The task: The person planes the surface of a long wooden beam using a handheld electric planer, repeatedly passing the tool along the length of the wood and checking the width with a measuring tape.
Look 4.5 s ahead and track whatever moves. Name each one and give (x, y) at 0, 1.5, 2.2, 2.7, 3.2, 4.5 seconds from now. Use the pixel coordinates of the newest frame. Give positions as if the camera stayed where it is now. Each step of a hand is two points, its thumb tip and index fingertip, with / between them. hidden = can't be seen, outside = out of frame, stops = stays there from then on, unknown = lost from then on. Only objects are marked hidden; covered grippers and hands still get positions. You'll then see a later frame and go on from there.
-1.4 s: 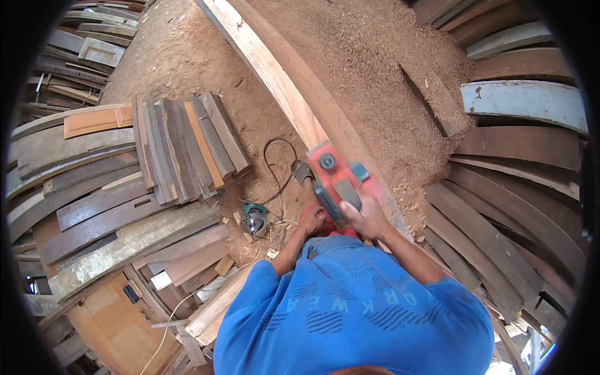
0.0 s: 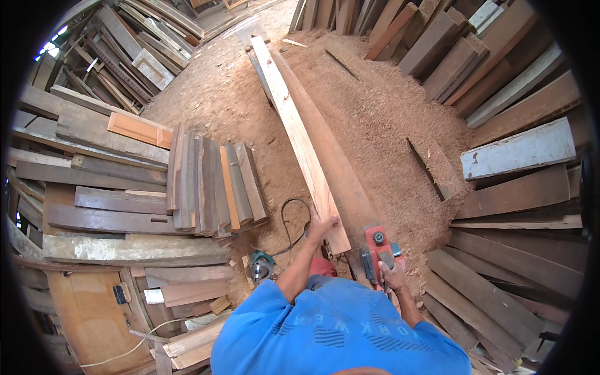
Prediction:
long pale wooden beam: (300, 139) (301, 111) (301, 116) (313, 121) (301, 112) (271, 91)
left hand: (335, 214)/(320, 203) (342, 141)/(338, 114) (336, 167)/(317, 163) (326, 159)/(318, 156) (329, 190)/(310, 187) (255, 150)/(272, 127)
right hand: (380, 263)/(381, 270) (404, 108)/(413, 91) (386, 196)/(385, 201) (374, 198)/(379, 198) (361, 217)/(374, 182) (341, 200)/(342, 160)

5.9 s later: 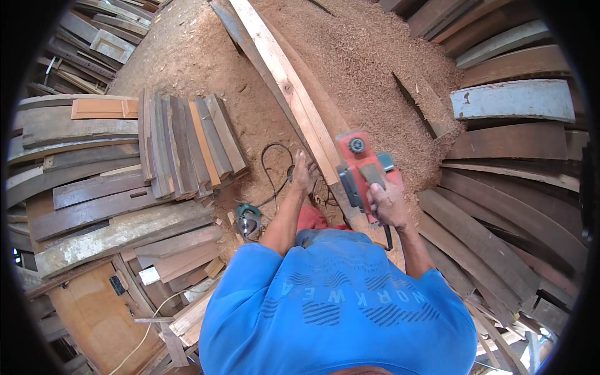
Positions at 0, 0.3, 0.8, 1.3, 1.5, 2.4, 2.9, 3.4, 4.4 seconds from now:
long pale wooden beam: (286, 82) (279, 77) (277, 56) (288, 83) (282, 74) (283, 82) (278, 68) (277, 76) (266, 72)
red electric hand planer: (366, 174) (339, 170) (298, 89) (351, 195) (331, 158) (333, 158) (319, 136) (274, 58) (326, 167)
black power cord: (275, 169) (275, 169) (275, 169) (275, 169) (275, 169) (275, 169) (316, 183) (325, 149) (335, 214)
left hand: (304, 154)/(308, 151) (307, 162)/(317, 159) (310, 159)/(320, 160) (306, 161)/(317, 161) (306, 163)/(318, 161) (304, 163)/(316, 163) (304, 169)/(315, 167) (327, 175)/(324, 168) (336, 208)/(339, 202)
right hand: (373, 184)/(369, 191) (344, 178)/(345, 177) (290, 71)/(291, 84) (352, 211)/(353, 207) (333, 166)/(335, 168) (334, 163)/(336, 170) (318, 135)/(323, 143) (261, 39)/(271, 56) (327, 177)/(332, 182)

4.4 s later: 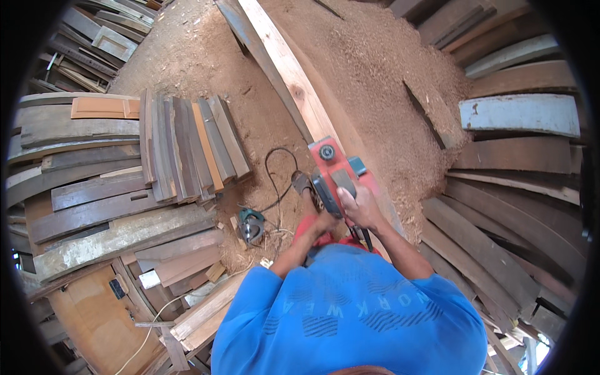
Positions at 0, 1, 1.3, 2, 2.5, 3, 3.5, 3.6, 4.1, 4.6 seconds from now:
red electric hand planer: (338, 178) (287, 83) (342, 170) (306, 109) (354, 201) (307, 116) (264, 49) (261, 40) (279, 70) (349, 185)
black power cord: (345, 225) (308, 158) (345, 214) (345, 214) (328, 210) (326, 186) (278, 112) (273, 104) (288, 135) (334, 228)
left hand: (343, 216)/(346, 210) (307, 202)/(303, 196) (290, 184)/(284, 177) (302, 186)/(298, 179) (331, 214)/(329, 206) (338, 221)/(339, 216) (315, 186)/(314, 185) (314, 183)/(313, 182) (313, 199)/(314, 197) (328, 231)/(327, 228)
right hand: (339, 189)/(343, 193) (279, 67)/(284, 81) (344, 179)/(348, 184) (301, 94)/(303, 105) (353, 212)/(353, 211) (301, 107)/(308, 121) (253, 28)/(262, 43) (249, 20)/(256, 32) (267, 55)/(274, 67) (347, 197)/(349, 201)

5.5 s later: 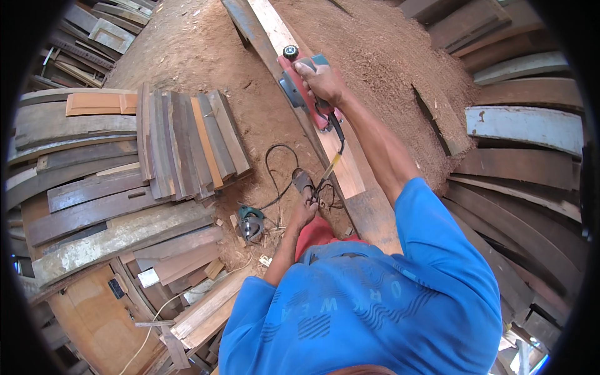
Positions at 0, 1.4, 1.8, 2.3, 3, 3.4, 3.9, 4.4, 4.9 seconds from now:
long pale wooden beam: (284, 49) (284, 49) (284, 49) (284, 49) (284, 49) (284, 49) (284, 49) (294, 85) (283, 99)
red electric hand planer: (306, 88) (360, 209) (330, 148) (277, 61) (304, 93) (372, 211) (318, 104) (400, 177) (376, 200)
black power cord: (322, 183) (329, 203) (354, 224) (307, 151) (323, 184) (335, 218) (342, 204) (385, 267) (385, 267)
left hand: (315, 204)/(315, 200) (310, 178)/(327, 176) (348, 230)/(355, 222) (313, 192)/(314, 187) (315, 209)/(313, 201) (331, 227)/(330, 218) (315, 208)/(313, 199) (350, 162)/(313, 152) (304, 183)/(305, 159)
right hand: (296, 68)/(301, 83) (358, 220)/(357, 215) (326, 149)/(333, 158) (264, 42)/(275, 60) (295, 78)/(299, 92) (373, 225)/(370, 220) (316, 90)/(320, 105) (401, 177)/(397, 179) (375, 202)/(373, 213)

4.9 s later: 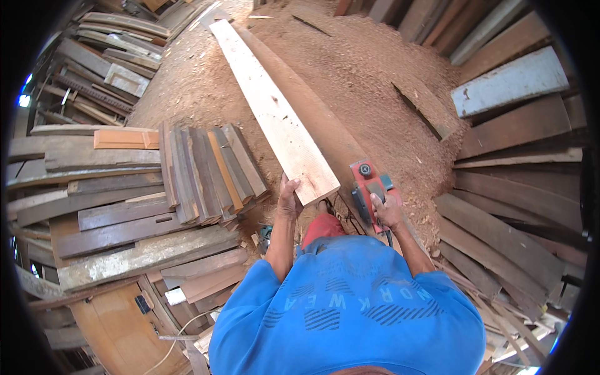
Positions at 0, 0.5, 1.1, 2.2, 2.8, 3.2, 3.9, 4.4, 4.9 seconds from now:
long pale wooden beam: (270, 112) (269, 89) (265, 100) (228, 112) (224, 106) (225, 113) (227, 110) (224, 109) (222, 104)
yellow tape measure: hidden hidden (402, 304) (322, 193) (330, 197) (317, 128) (309, 133) (272, 95) (269, 75)
left hand: (299, 181)/(301, 164) (234, 136)/(272, 117) (237, 126)/(255, 113) (251, 187)/(273, 174) (259, 188)/(282, 179) (260, 189)/(284, 180) (257, 190)/(282, 180) (259, 191)/(282, 181) (262, 197)/(283, 186)
right hand: (372, 195)/(375, 207) (405, 209)/(414, 203) (408, 280)/(412, 281) (313, 205)/(304, 182) (333, 208)/(320, 195) (327, 144)/(326, 137) (322, 148)/(315, 138) (287, 109)/(284, 100) (283, 85)/(278, 78)

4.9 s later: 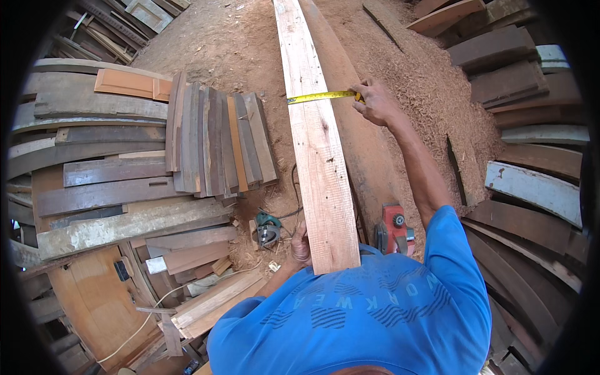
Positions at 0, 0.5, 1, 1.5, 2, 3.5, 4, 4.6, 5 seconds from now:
long pale wooden beam: (315, 136) (316, 137) (377, 174) (370, 158) (341, 129) (350, 140) (348, 124) (347, 138) (346, 123)
red electric hand planer: (395, 232) (395, 232) (395, 232) (395, 232) (398, 236) (355, 110) (388, 241) (350, 103) (349, 94)
yellow tape measure: (358, 96) (361, 100) (431, 243) (405, 297) (405, 297) hidden hidden hidden hidden
left hand: (301, 224)/(322, 214) (301, 222)/(322, 213) (312, 218)/(363, 203) (363, 219)/(373, 194) (368, 209)/(349, 198) (361, 212)/(353, 201) (342, 202)/(361, 195) (359, 210)/(358, 205) (359, 208)/(358, 207)
right hand: (357, 103)/(352, 90) (359, 108)/(357, 89) (420, 240)/(434, 227) (405, 263)/(415, 251) (398, 252)/(402, 238) (356, 96)/(353, 103) (386, 258)/(386, 247) (351, 84)/(354, 102) (349, 76)/(349, 89)

